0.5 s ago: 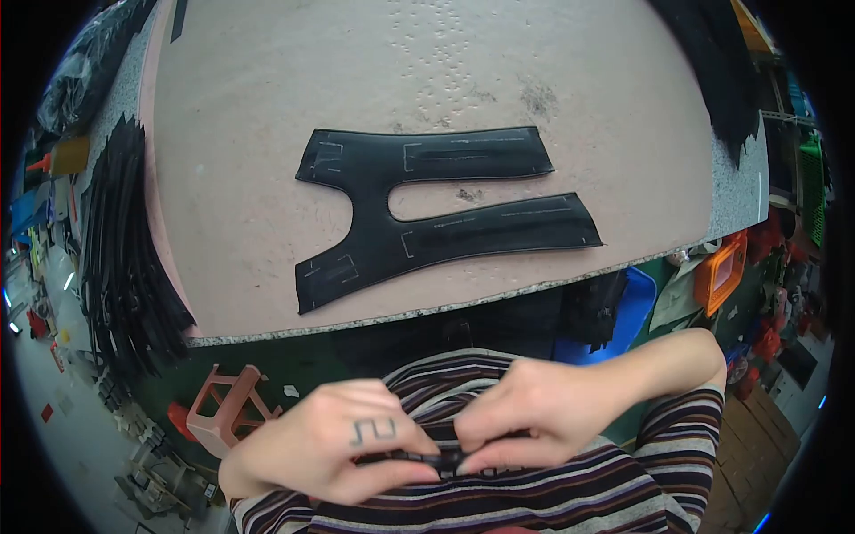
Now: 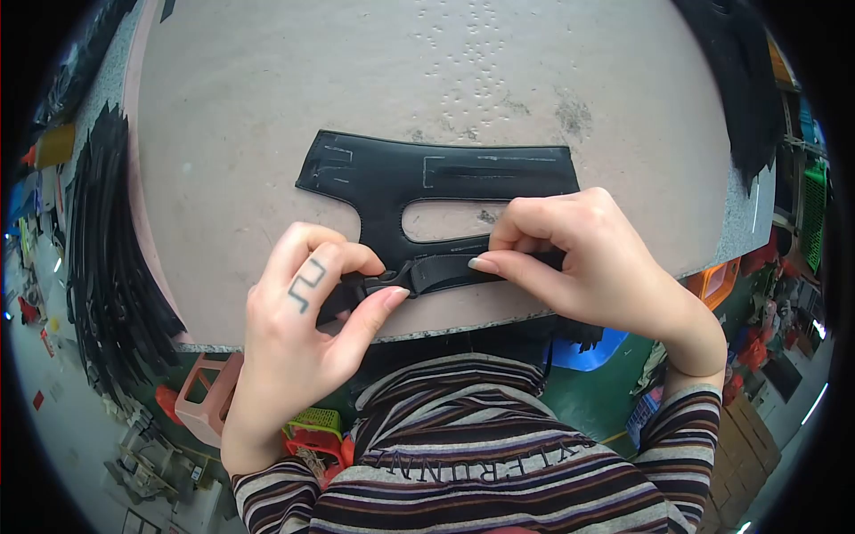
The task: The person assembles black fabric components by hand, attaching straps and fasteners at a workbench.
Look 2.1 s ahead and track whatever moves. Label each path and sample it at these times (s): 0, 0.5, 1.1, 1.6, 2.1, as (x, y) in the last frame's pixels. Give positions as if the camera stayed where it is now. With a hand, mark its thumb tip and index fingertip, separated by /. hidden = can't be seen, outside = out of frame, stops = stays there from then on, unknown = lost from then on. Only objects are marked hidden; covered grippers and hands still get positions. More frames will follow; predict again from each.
black webbing strap with buckle: (441, 272) (448, 265) (501, 261) (523, 257) (506, 261)
left hand: (387, 289)/(365, 268) (388, 287)/(369, 262) (411, 306)/(458, 264) (433, 301)/(472, 260) (444, 306)/(442, 261)
right hand: (487, 264)/(512, 256) (496, 260)/(521, 252) (579, 263)/(601, 260) (597, 260)/(621, 259) (587, 304)/(589, 283)

